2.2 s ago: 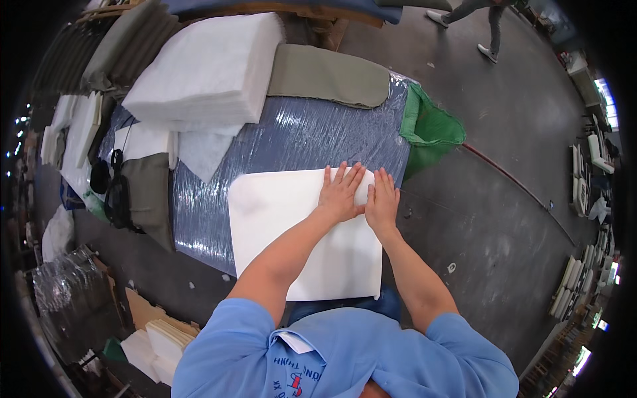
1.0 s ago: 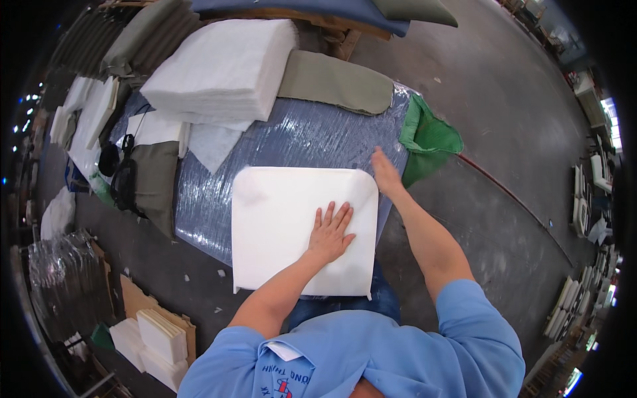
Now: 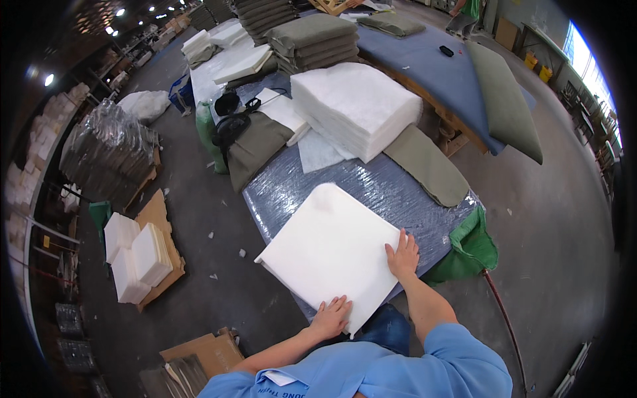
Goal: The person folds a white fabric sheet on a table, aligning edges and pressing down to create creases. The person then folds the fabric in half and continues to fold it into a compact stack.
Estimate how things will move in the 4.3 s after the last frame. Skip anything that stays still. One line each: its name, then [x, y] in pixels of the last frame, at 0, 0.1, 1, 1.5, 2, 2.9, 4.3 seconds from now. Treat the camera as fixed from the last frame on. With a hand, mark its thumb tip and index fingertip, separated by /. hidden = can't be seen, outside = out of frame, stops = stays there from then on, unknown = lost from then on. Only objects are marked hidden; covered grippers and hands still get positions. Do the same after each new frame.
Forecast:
thin white batting sheet: [356, 97] [356, 97] [357, 88] [356, 84] [357, 78] [441, 105] outside
left hand: [348, 322]/[352, 300] [348, 311]/[348, 289] [354, 306]/[339, 274] [354, 303]/[341, 271] [352, 304]/[337, 272] [358, 290]/[345, 257] [465, 367]/[452, 370]
right hand: [386, 246]/[405, 228] [386, 247]/[405, 229] [365, 137]/[368, 134] [382, 93]/[382, 99] [380, 25]/[379, 29] [527, 64]/[520, 60] outside

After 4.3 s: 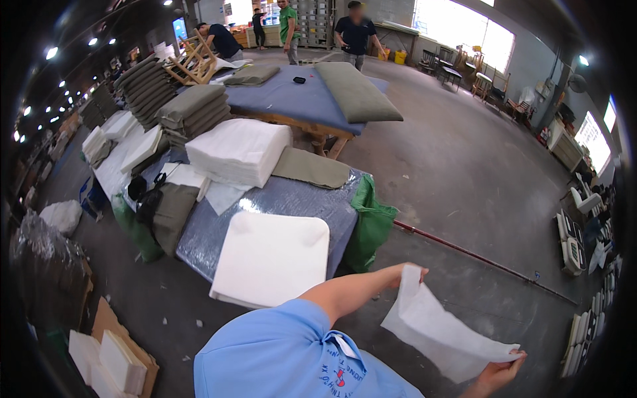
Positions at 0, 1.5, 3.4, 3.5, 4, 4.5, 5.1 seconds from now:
thin white batting sheet: [443, 336] [280, 249] [276, 254] stops
left hand: [431, 270]/[424, 280] [235, 234]/[237, 239] [214, 266]/[214, 275] [213, 263]/[214, 272] [229, 221]/[227, 232] [234, 212]/[231, 223] [236, 205]/[234, 216]
right hand: [520, 355]/[515, 354] [338, 268]/[340, 271] [334, 283]/[338, 290] [335, 281]/[339, 287] [335, 239]/[340, 248] [336, 225]/[339, 235] [343, 217]/[346, 229]

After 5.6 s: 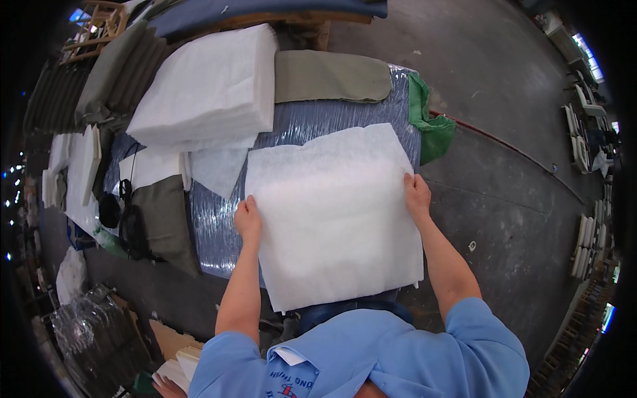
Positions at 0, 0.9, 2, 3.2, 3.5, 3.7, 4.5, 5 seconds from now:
left hand: [249, 193]/[252, 206] [243, 223]/[254, 232] [259, 271]/[264, 278] [261, 249]/[259, 257] [262, 246]/[264, 257] [258, 223]/[259, 236] [249, 194]/[254, 207] [246, 171]/[250, 182]
right hand: [406, 172]/[411, 184] [415, 202]/[416, 210] [412, 249]/[417, 251] [406, 241]/[407, 238] [409, 236]/[412, 234] [404, 208]/[410, 211] [411, 177]/[416, 189] [410, 152]/[410, 163]

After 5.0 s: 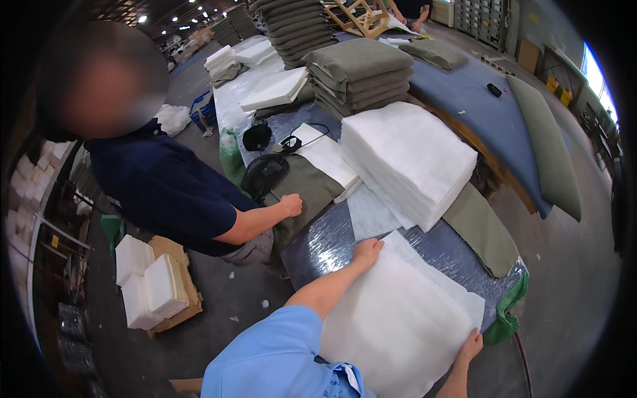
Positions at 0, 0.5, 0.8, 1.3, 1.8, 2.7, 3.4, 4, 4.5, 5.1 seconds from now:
thin white batting sheet: [400, 318] [401, 316] [402, 316] [409, 313] [401, 319] [396, 324] [391, 328] [392, 329] [394, 326] [395, 325]
left hand: [385, 238]/[377, 246] [389, 233]/[381, 242] [389, 232]/[380, 240] [396, 244]/[387, 248] [366, 273]/[357, 272] [323, 317]/[315, 315] [307, 310]/[306, 317] [310, 313]/[306, 317] [329, 299]/[324, 302] [349, 275]/[344, 283]
right hand: [476, 324]/[469, 331] [482, 318]/[474, 329] [479, 313]/[474, 324] [482, 324]/[477, 330] [454, 347]/[453, 347] [414, 384]/[417, 381] [410, 395]/outside [408, 395]/[410, 393] [428, 373]/[427, 376] [452, 353]/[444, 361]

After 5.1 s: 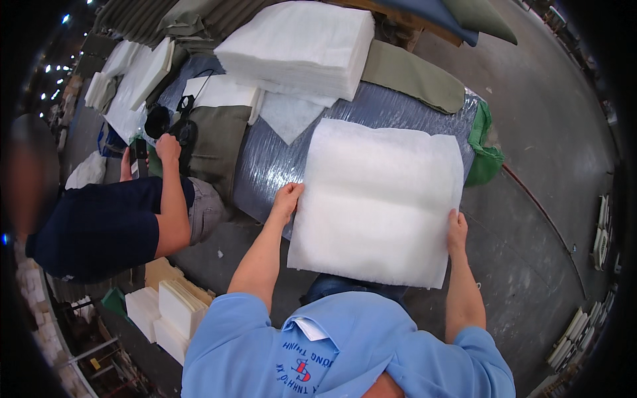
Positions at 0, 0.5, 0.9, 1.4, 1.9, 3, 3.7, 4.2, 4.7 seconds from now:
left hand: [304, 179]/[304, 189] [309, 146]/[306, 160] [317, 132]/[314, 143] [323, 125]/[322, 139] [321, 121]/[319, 133] [313, 116]/[310, 126] [308, 131]/[305, 143] [300, 141]/[301, 153] [300, 156]/[298, 167]
right hand: [453, 205]/[450, 217] [463, 186]/[456, 195] [464, 167]/[460, 178] [459, 158]/[453, 167] [461, 155]/[457, 167] [470, 163]/[467, 173] [464, 174]/[459, 180] [457, 184]/[454, 194] [458, 198]/[453, 209]

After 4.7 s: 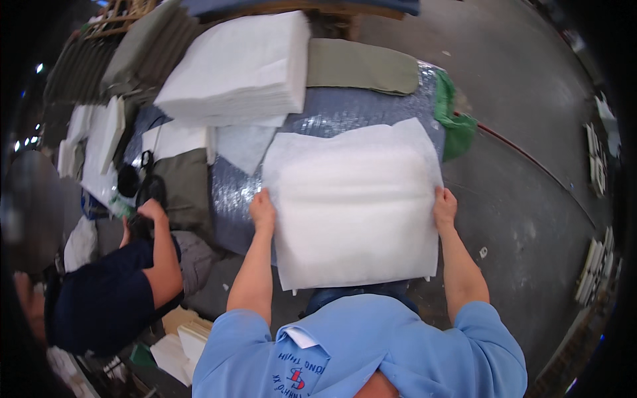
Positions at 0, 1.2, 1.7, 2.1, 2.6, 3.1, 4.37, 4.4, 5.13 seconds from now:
left hand: [265, 184]/[268, 194] [266, 225]/[271, 234] [263, 243]/[267, 249] [270, 246]/[276, 246] [262, 209]/[271, 214] [261, 170]/[264, 168] [260, 153]/[265, 157] [259, 153]/[264, 157] [264, 180]/[272, 186]
right hand: [435, 181]/[433, 194] [432, 227]/[434, 234] [431, 242]/[431, 248] [431, 248]/[430, 251] [436, 205]/[430, 212] [429, 160]/[429, 163] [431, 143]/[432, 147] [431, 143]/[432, 147] [429, 191]/[426, 200]

